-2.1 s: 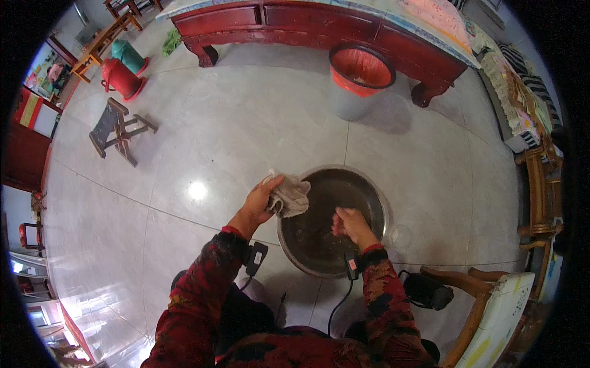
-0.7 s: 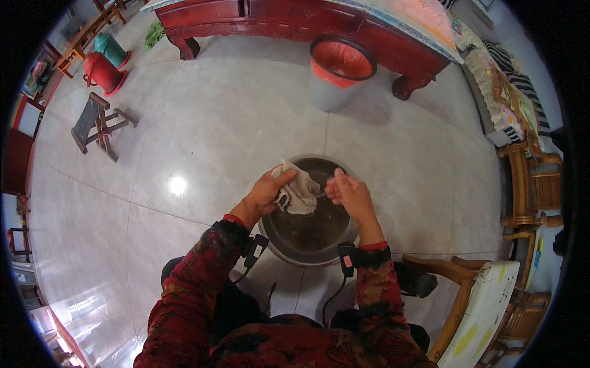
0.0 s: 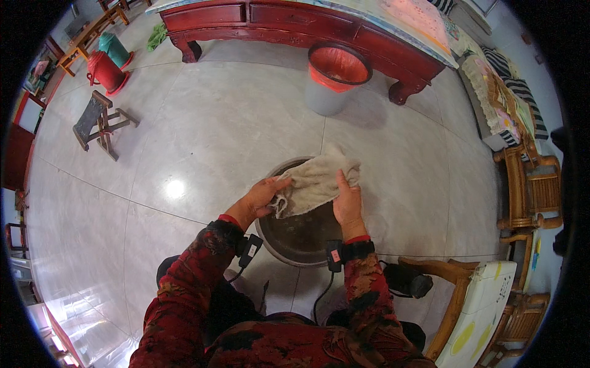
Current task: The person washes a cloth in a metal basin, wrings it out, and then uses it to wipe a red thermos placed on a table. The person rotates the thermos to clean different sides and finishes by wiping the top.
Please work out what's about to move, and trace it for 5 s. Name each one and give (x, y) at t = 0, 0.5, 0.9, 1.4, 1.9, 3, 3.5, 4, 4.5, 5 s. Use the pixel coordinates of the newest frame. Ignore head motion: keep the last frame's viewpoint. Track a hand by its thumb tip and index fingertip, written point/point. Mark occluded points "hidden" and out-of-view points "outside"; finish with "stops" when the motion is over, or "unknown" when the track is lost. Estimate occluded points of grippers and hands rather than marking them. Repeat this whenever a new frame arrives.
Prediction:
beige cleaning cloth: (313, 183) (291, 188) (290, 191) (315, 189) (435, 73) hidden hidden hidden hidden outside
left hand: (290, 177)/(298, 180) (288, 180)/(296, 181) (298, 179)/(298, 179) (306, 169)/(309, 178) (433, 140)/(410, 145) unknown
right hand: (335, 175)/(330, 169) (321, 171)/(319, 162) (301, 169)/(305, 179) (341, 168)/(331, 165) unknown

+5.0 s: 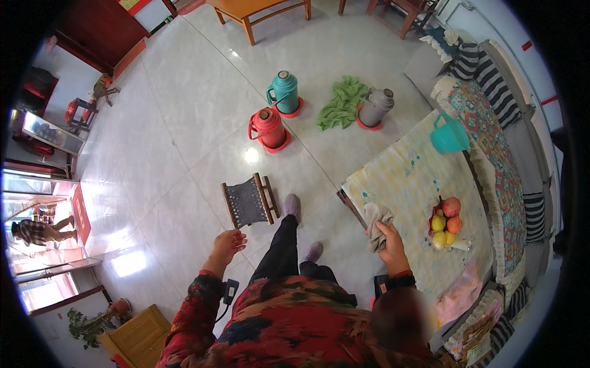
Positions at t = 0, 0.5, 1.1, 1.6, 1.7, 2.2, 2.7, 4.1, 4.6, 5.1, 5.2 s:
beige cleaning cloth: (376, 224) (372, 174) (359, 132) (326, 133) (321, 137) (323, 135) (318, 141) (259, 149) (259, 142) (275, 137) (275, 137)
red thermos: (269, 129) (269, 129) (269, 129) (269, 129) (269, 129) (269, 129) (269, 129) (269, 127) (272, 125) (286, 123) (287, 121)
left hand: (235, 231)/(239, 233) (243, 151)/(246, 154) (253, 121)/(257, 125) (291, 132)/(290, 135) (293, 137)/(292, 140) (290, 144)/(289, 147) (249, 125)/(245, 126) (256, 130)/(257, 129) (258, 130)/(259, 128) (270, 124)/(268, 123) (270, 123)/(268, 122)
right hand: (380, 222)/(378, 213) (375, 171)/(371, 167) (360, 127)/(359, 127) (328, 130)/(328, 131) (323, 133)/(323, 135) (325, 131)/(327, 130) (321, 133)/(324, 131) (256, 144)/(261, 143) (259, 135)/(260, 135) (275, 132)/(274, 132) (276, 132)/(274, 132)

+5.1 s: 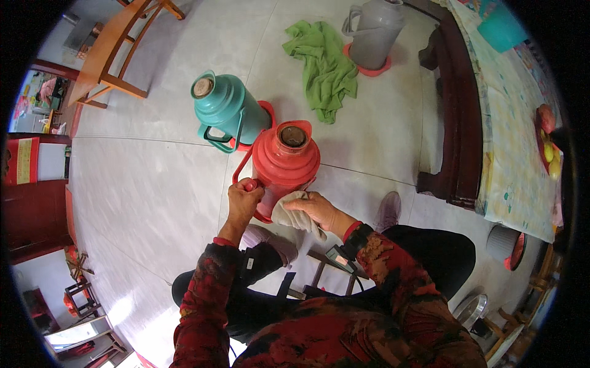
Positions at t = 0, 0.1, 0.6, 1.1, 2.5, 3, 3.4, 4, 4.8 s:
beige cleaning cloth: (293, 213) (293, 212) (328, 233) (546, 288) (553, 230) (541, 240) (532, 284) (511, 225) (558, 205)
red thermos: (284, 166) (284, 163) (314, 162) (562, 162) (552, 177) (555, 181) (558, 177) (558, 177) hidden
left hand: (260, 190)/(255, 193) (259, 189)/(254, 193) (263, 184)/(265, 188) (555, 157)/(559, 153) unknown
right hand: (286, 204)/(282, 203) (287, 203)/(282, 203) (322, 223)/(313, 219) unknown

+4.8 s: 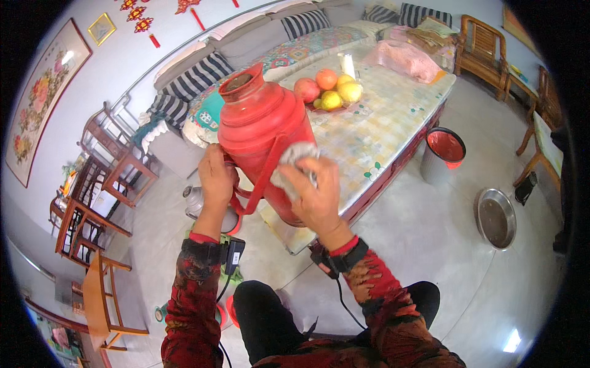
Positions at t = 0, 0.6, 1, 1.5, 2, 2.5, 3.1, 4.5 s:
beige cleaning cloth: (294, 166) (309, 169) (299, 170) (329, 170) (321, 203) (316, 216) (334, 190) (298, 89)
red thermos: (267, 143) (269, 144) (268, 145) (281, 151) stops
left hand: (221, 152)/(227, 156) (218, 142)/(232, 157) (220, 144)/(232, 157) (226, 142)/(237, 153) (229, 142)/(240, 154) (224, 144)/(234, 157) (225, 146)/(236, 157) (228, 147)/(240, 154)
right hand: (296, 194)/(287, 179) (302, 190)/(308, 176) (299, 191)/(305, 176) (318, 180)/(325, 164) (313, 203)/(317, 191) (310, 209)/(320, 199) (331, 168)/(336, 158) (284, 85)/(287, 76)

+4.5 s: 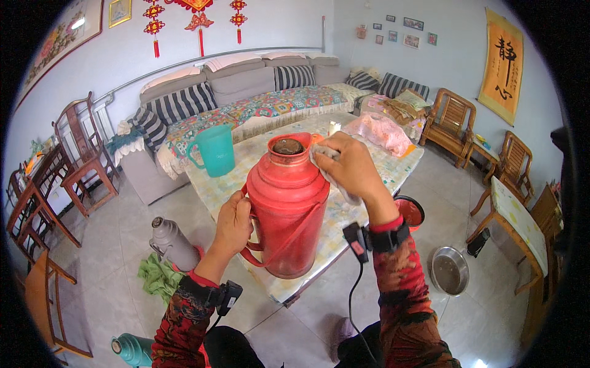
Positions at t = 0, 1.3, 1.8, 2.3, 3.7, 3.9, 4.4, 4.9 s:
beige cleaning cloth: (325, 163) (325, 164) (325, 163) (327, 164) (322, 170) (321, 167) (325, 199) (322, 228)
right hand: (316, 157)/(317, 148) (310, 155)/(310, 145) (316, 159)/(317, 146) (301, 148)/(303, 138) (306, 154)/(303, 151) (315, 160)/(314, 155) (324, 207)/(323, 193) (321, 220)/(328, 209)

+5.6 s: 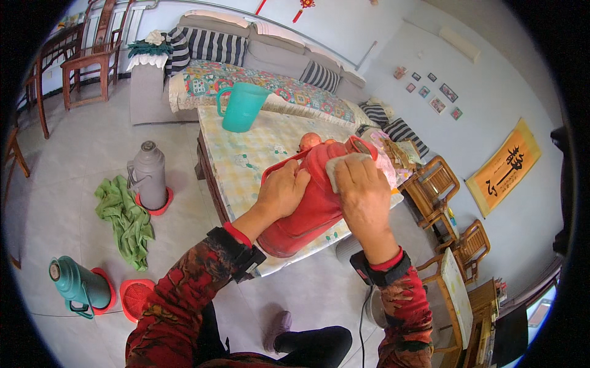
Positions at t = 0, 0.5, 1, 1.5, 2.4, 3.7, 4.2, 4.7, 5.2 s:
beige cleaning cloth: (341, 169) (335, 169) (330, 169) (318, 165) (295, 177) (342, 198) (328, 222) (340, 199) (341, 216)
red thermos: (309, 201) (306, 210) (308, 205) (299, 211) (302, 210) (311, 196) (317, 192) (310, 187) (308, 189)
left hand: (306, 170)/(296, 176) (304, 169)/(296, 175) (301, 167)/(298, 172) (293, 164)/(293, 174) (287, 161)/(283, 166) (280, 155)/(279, 170) (295, 157)/(285, 172) (285, 158)/(278, 173) (286, 158)/(279, 171)
right hand: (342, 180)/(343, 168) (314, 148)/(316, 145) (335, 189)/(327, 171) (321, 189)/(315, 180) (300, 172)/(296, 163) (352, 217)/(342, 204) (322, 227)/(340, 216) (346, 193)/(345, 185) (343, 212)/(351, 206)

